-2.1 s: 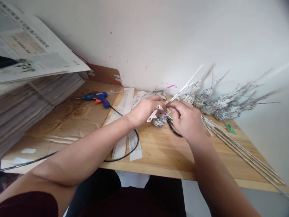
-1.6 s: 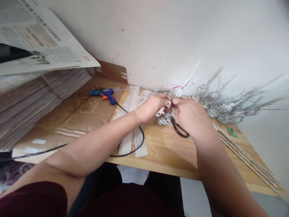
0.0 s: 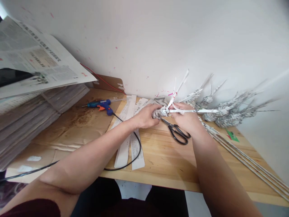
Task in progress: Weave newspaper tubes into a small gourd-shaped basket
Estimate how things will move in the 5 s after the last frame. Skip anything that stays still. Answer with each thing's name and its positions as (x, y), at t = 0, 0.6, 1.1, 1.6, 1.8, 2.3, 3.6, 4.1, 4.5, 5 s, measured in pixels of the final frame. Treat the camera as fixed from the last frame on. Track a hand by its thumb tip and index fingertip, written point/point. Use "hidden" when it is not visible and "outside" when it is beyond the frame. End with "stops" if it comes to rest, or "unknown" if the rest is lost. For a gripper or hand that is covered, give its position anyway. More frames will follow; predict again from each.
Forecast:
left hand: (157, 119)/(164, 109) (158, 116)/(163, 108) (160, 115)/(162, 108) (161, 114)/(162, 107) (161, 114)/(161, 108) (163, 114)/(160, 107) (163, 118)/(164, 112) (163, 120)/(163, 118) (164, 120)/(168, 115) (166, 116)/(163, 113)
right hand: (171, 111)/(168, 112) (167, 108)/(167, 109) (168, 104)/(168, 105) (168, 103)/(170, 101) (166, 107)/(166, 102) (162, 112)/(163, 105) (162, 119)/(163, 123) (159, 127)/(162, 127) (161, 124)/(164, 127) (166, 112)/(166, 108)

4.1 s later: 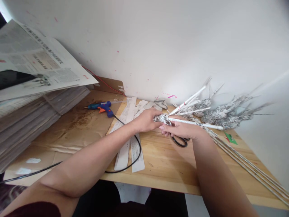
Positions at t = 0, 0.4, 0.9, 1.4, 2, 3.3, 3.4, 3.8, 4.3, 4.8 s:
woven newspaper gourd basket with loose spokes: (162, 119) (162, 117) (159, 112) (159, 112) (159, 113) (160, 115) (160, 115) (158, 118) stops
left hand: (163, 123)/(163, 120) (164, 122)/(167, 117) (165, 119)/(163, 115) (165, 118)/(162, 114) (165, 119)/(163, 116) (168, 123)/(165, 118) (168, 121)/(164, 119) (165, 123)/(162, 116) (165, 123)/(161, 116) (164, 124)/(160, 116)
right hand: (158, 129)/(162, 129) (161, 126)/(164, 129) (166, 115)/(166, 111) (163, 113)/(164, 114) (164, 114)/(165, 115) (162, 116)/(165, 120) (161, 116)/(165, 119) (160, 117)/(162, 119) (161, 117)/(162, 119) (160, 116)/(159, 118)

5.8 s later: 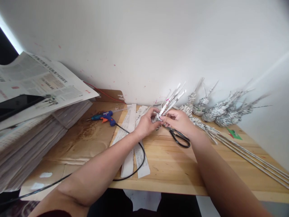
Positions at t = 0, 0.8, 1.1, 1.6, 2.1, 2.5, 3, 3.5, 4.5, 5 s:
woven newspaper gourd basket with loose spokes: (157, 120) (161, 126) (166, 125) (164, 127) (163, 130) (163, 131) (163, 131) (166, 130) (160, 130) (159, 129)
left hand: (163, 123)/(159, 113) (168, 130)/(163, 114) (165, 121)/(164, 115) (162, 119)/(161, 115) (167, 119)/(162, 119) (167, 121)/(161, 121) (166, 123)/(160, 119) (165, 127)/(160, 123) (160, 119)/(158, 118) (158, 119)/(157, 118)
right hand: (160, 118)/(160, 119) (164, 119)/(163, 119) (167, 117)/(172, 114) (166, 119)/(167, 117) (163, 121)/(166, 120) (163, 120)/(167, 121) (163, 120)/(164, 122) (167, 119)/(167, 120) (164, 120)/(167, 120) (164, 120)/(161, 116)

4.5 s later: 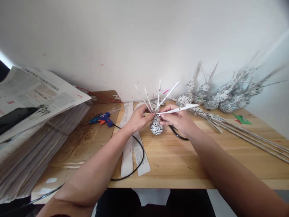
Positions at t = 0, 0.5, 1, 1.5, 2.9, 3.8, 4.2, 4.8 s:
left hand: (156, 114)/(154, 113) (153, 114)/(152, 113) (157, 116)/(155, 115) (158, 118)/(157, 116) (163, 118)/(157, 114) (158, 118)/(156, 115) (159, 120)/(156, 117) (160, 119)/(156, 114)
right hand: (159, 115)/(162, 114) (159, 114)/(156, 111) (161, 115)/(159, 113) (162, 114)/(162, 116) (159, 112)/(160, 114) (160, 118)/(157, 114) (161, 120)/(158, 118) (163, 118)/(157, 119)

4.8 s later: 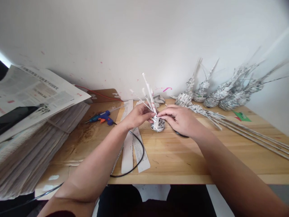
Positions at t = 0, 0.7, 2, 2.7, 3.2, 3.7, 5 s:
woven newspaper gourd basket with loose spokes: (158, 124) (159, 123) (161, 123) (161, 125) (164, 124) (165, 126) (163, 124)
left hand: (160, 117)/(156, 112) (164, 117)/(158, 116) (163, 117)/(159, 115) (164, 120)/(159, 117) (160, 117)/(159, 118) (163, 119)/(162, 120) (160, 114)/(157, 115)
right hand: (163, 115)/(157, 117) (164, 115)/(161, 116) (166, 116)/(162, 115) (166, 117)/(162, 118) (171, 108)/(169, 109) (162, 118)/(164, 116) (161, 113)/(166, 112)

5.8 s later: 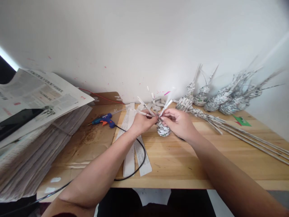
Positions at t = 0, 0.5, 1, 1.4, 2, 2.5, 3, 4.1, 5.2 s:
woven newspaper gourd basket with loose spokes: (163, 127) (163, 128) (161, 129) (161, 130) (160, 128) (157, 127) (129, 151) outside outside
blue hot glue gun: (104, 119) (104, 119) (104, 119) (104, 119) (104, 119) (104, 119) (104, 119) (109, 117) (139, 192)
left hand: (158, 118)/(157, 118) (159, 118)/(156, 120) (159, 120)/(157, 119) (157, 120)/(157, 120) (156, 119)/(154, 120) (160, 119)/(156, 118) (131, 140)/(131, 135) (6, 205)/(32, 193) outside/(48, 203)
right hand: (161, 118)/(160, 116) (160, 117)/(160, 119) (159, 119)/(160, 117) (159, 119)/(160, 118) (160, 121)/(161, 119) (158, 118)/(163, 118) (135, 139)/(142, 136) (100, 123)/(106, 125) outside

